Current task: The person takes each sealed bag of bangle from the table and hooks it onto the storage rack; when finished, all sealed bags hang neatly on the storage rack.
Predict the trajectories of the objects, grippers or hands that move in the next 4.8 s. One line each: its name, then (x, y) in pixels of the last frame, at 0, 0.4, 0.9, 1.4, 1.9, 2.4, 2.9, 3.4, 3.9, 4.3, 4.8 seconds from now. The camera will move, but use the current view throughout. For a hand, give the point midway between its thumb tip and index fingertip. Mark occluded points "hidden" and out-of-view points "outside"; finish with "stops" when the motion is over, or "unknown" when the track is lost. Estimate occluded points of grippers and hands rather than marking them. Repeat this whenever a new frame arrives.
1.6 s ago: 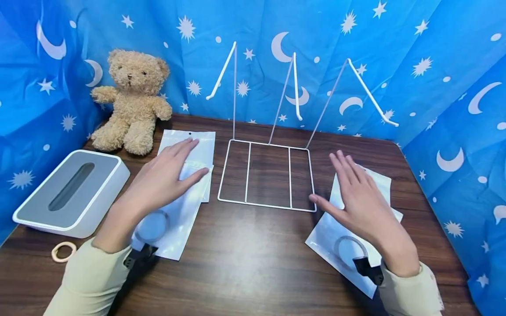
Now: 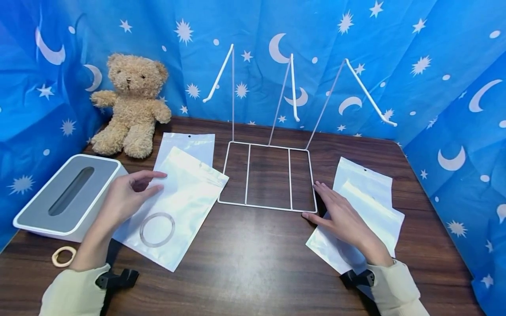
white sealed bag with brownish bangle: (174, 206) (186, 186) (196, 159) (200, 150) (211, 138) (229, 109) (230, 101) (226, 98) (233, 94) stops
left hand: (168, 180) (162, 167) (152, 144) (156, 136) (171, 127) (197, 99) (203, 91) (203, 94) (182, 119) (171, 156) (174, 167)

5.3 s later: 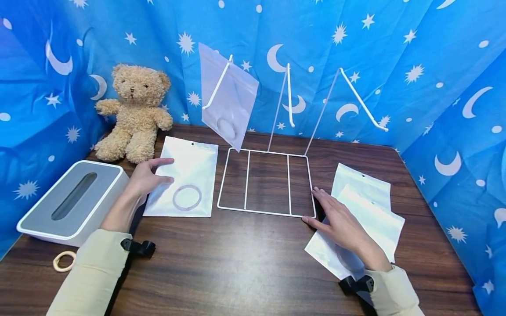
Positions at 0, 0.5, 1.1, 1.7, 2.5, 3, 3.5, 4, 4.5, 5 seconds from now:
white sealed bag with brownish bangle: (184, 176) (177, 173) (193, 167) (274, 170) (277, 165) (275, 160) (277, 129) (276, 116) (278, 110) (277, 111)
left hand: (177, 169) (170, 158) (178, 160) (238, 166) (246, 158) (248, 150) (256, 121) (258, 109) (259, 110) (240, 127)

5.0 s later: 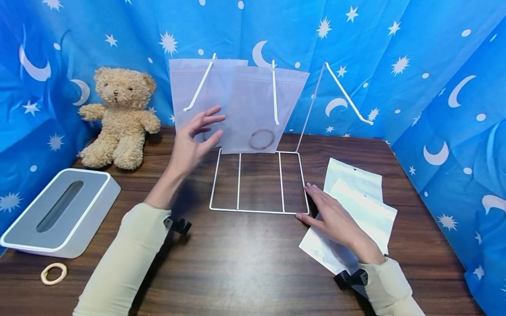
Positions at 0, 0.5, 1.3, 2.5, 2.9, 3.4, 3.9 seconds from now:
white sealed bag with brownish bangle: (349, 231) (349, 231) (349, 231) (349, 231) (349, 234) (351, 216) (366, 188)
left hand: (226, 127) (218, 180) (220, 191) unknown

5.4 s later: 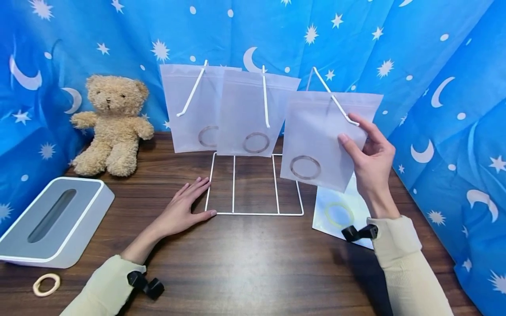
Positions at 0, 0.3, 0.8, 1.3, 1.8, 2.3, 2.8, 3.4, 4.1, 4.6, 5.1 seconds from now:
white sealed bag with brownish bangle: (326, 139) (319, 122) (314, 117) (304, 111) stops
white sealed bag with yellow bangle: (344, 208) (344, 208) (344, 208) (344, 208) (344, 208) (339, 206) (340, 208) (326, 202) (291, 187) (269, 174) (263, 171)
right hand: (351, 127) (341, 110) (336, 104) (363, 114) (371, 187) (375, 191) (364, 189) (363, 182) (330, 176) (309, 163) (303, 161)

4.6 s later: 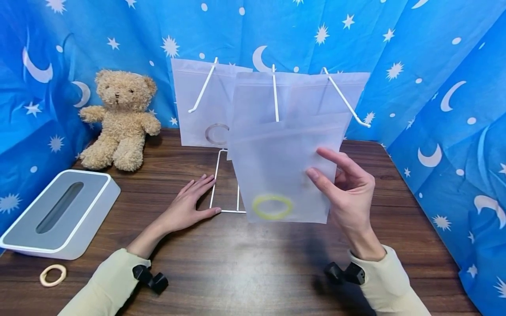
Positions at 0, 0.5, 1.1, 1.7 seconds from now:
white sealed bag with yellow bangle: (287, 171) (281, 169) (275, 156) (269, 129)
right hand: (319, 163) (312, 161) (305, 148) (296, 120)

